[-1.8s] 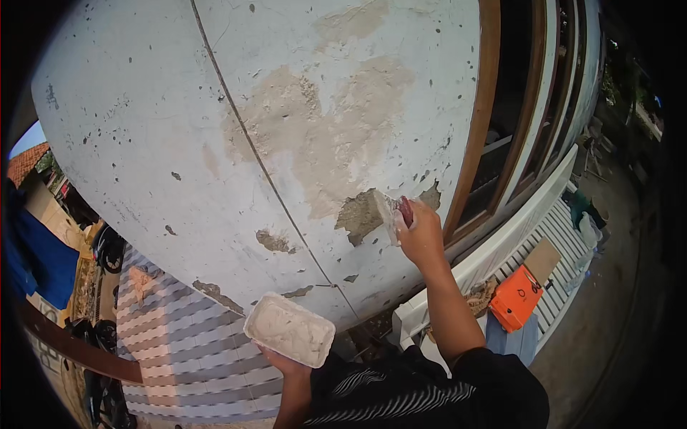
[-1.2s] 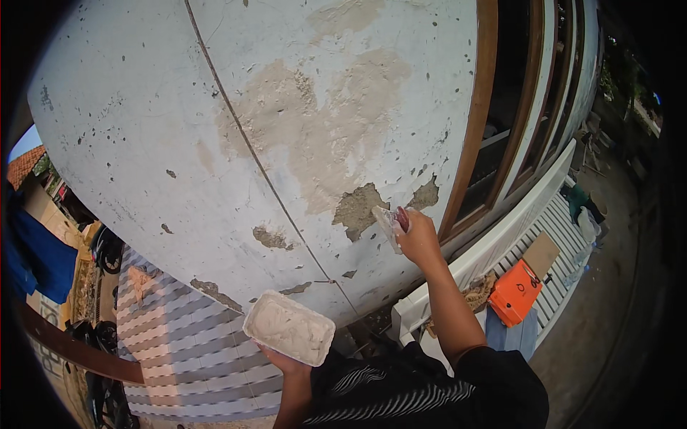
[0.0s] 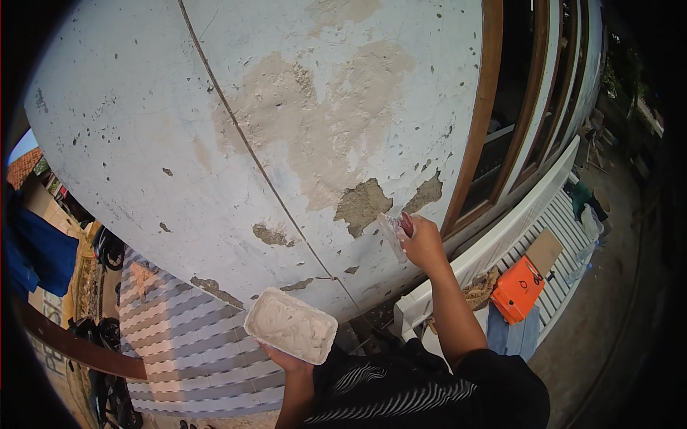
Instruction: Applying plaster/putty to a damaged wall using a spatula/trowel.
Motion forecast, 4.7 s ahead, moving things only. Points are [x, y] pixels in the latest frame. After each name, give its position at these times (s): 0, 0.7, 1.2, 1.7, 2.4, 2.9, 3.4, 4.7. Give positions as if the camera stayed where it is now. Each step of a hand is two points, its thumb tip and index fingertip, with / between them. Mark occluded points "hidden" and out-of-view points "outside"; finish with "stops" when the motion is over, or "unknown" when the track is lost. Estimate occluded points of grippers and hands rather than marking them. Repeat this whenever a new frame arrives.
white plastic tub of putty: [291, 326] [295, 321] [295, 319] hidden hidden [303, 316] [306, 314] [332, 306]
red-handled putty knife: [397, 232] [387, 244] [386, 244] [400, 243] [397, 243] [399, 239] [402, 239] [417, 227]
right hand: [399, 234]/[404, 229] [391, 245]/[397, 242] [388, 246]/[391, 241] [399, 244]/[402, 241] [401, 243]/[401, 241] [402, 240]/[405, 238] [404, 241]/[406, 237] [418, 230]/[421, 225]

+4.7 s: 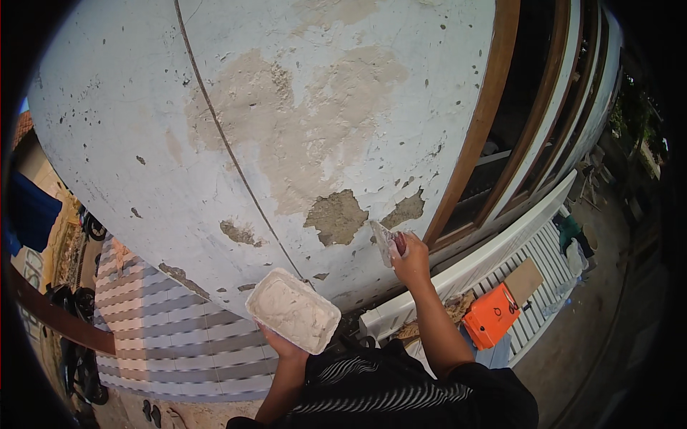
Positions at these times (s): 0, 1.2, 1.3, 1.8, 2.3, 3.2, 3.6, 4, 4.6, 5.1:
white plastic tub of putty: [293, 311] [284, 349] [282, 348] [283, 349] [283, 350] [280, 331] [282, 331] [283, 332] [275, 345] [269, 350]
red-handled putty knife: [391, 243] [412, 224] [401, 226] [409, 217] [418, 211] [410, 223] [403, 220] [407, 218] [419, 219] [422, 212]
left hand: [251, 317]/[269, 287] [244, 362]/[256, 329] [244, 361]/[255, 328] unknown
right hand: [391, 247]/[394, 242] [413, 228]/[417, 224] [405, 227]/[409, 225] [411, 218]/[416, 214] [419, 213]/[422, 209] [409, 224]/[415, 220] [406, 221]/[411, 219] [406, 221]/[413, 220] [422, 219]/[427, 216] [427, 212]/[431, 209]

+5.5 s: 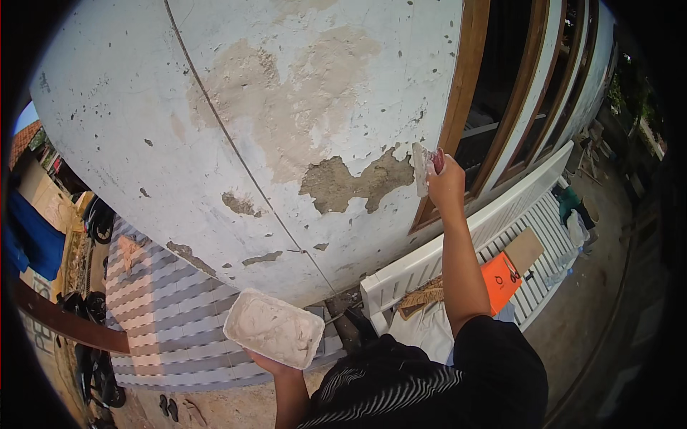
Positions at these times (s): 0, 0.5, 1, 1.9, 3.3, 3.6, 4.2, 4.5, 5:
white plastic tub of putty: [274, 328] [267, 342] [271, 328] [256, 337] [273, 299] stops
red-handled putty knife: [427, 165] [423, 169] [428, 172] [423, 166] [407, 170] [401, 176] [390, 176] [386, 175] [402, 169]
left hand: [238, 339]/[249, 309] [233, 351]/[245, 321] [239, 335]/[247, 306] [227, 344]/[235, 316] [239, 302]/[252, 274] [236, 305]/[247, 276] [234, 310]/[247, 280] [236, 310]/[248, 281] unknown
right hand: [429, 165]/[433, 165] [426, 167]/[431, 166] [431, 171]/[434, 170] [424, 167]/[430, 166] [409, 171]/[413, 167] [402, 176]/[407, 170] [393, 178]/[398, 174] [393, 177]/[399, 174] [403, 170]/[408, 168]

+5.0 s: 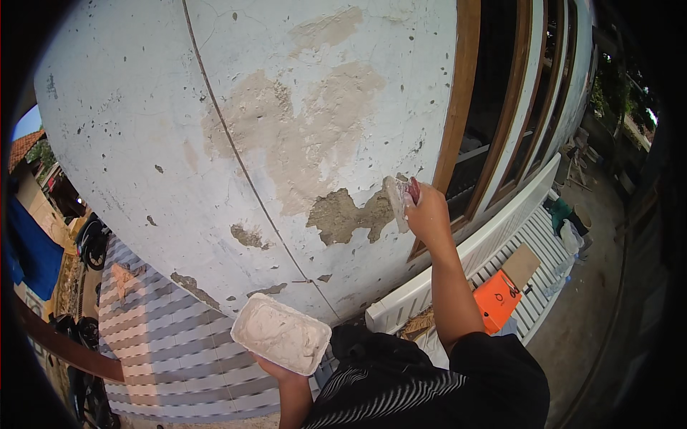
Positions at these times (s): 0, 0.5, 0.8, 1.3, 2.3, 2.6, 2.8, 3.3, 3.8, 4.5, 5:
red-handled putty knife: [404, 198] [399, 200] [407, 197] [392, 196] [409, 203] [403, 205] [395, 196] [397, 201] [394, 201] [388, 205] [388, 204]
right hand: [404, 199]/[409, 197] [405, 201]/[407, 195] [411, 197]/[413, 193] [401, 196]/[404, 192] [413, 205]/[415, 201] [407, 205]/[411, 203] [401, 201]/[406, 199] [399, 205]/[402, 200] [399, 204]/[403, 200] [394, 211]/[398, 206] [391, 205]/[395, 197]

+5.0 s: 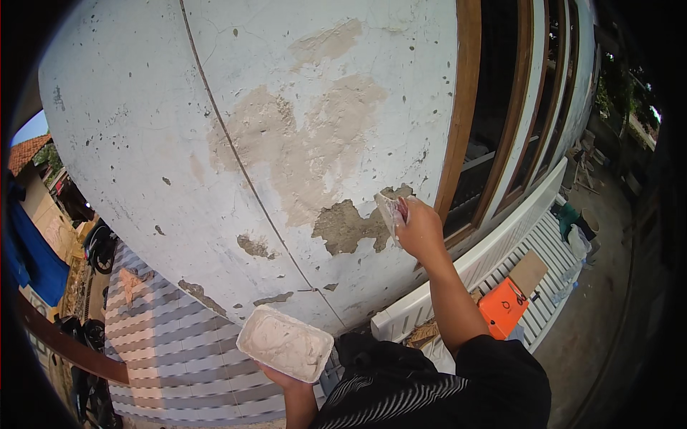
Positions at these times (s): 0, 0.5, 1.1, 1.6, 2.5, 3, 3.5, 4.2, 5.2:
red-handled putty knife: [394, 213] [378, 220] [387, 214] [378, 217] [379, 211] [392, 210] [397, 210] [387, 211] [377, 214]
right hand: [397, 215]/[400, 207] [389, 223]/[390, 216] [391, 219]/[395, 213] [385, 221]/[388, 216] [382, 220]/[384, 209] [395, 217]/[397, 209] [397, 214]/[402, 208] [391, 214]/[395, 208] [380, 216]/[385, 212]

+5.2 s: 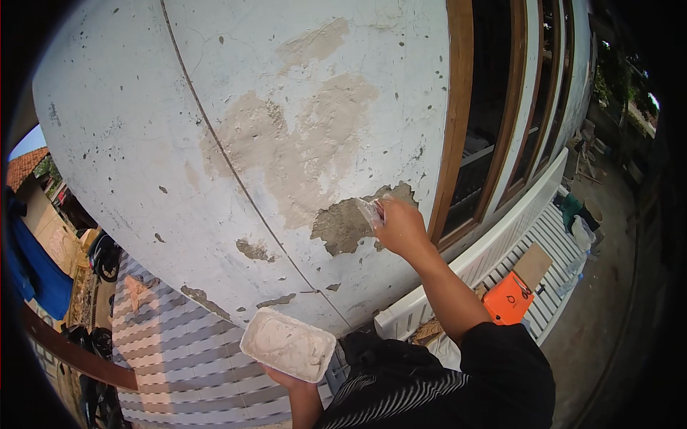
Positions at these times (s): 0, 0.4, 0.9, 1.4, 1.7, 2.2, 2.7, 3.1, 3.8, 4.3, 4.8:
red-handled putty knife: [374, 213] [367, 210] [367, 209] [363, 215] [356, 214] [393, 205] [396, 214] [389, 217] [390, 213] [396, 198] [380, 197]
right hand: [377, 216]/[382, 211] [373, 215]/[376, 208] [371, 215]/[375, 208] [366, 219]/[371, 213] [365, 220]/[368, 212] [394, 211]/[399, 206] [398, 220]/[402, 216] [392, 222]/[397, 216] [392, 221]/[396, 216] [406, 200]/[405, 197] [401, 193]/[389, 190]

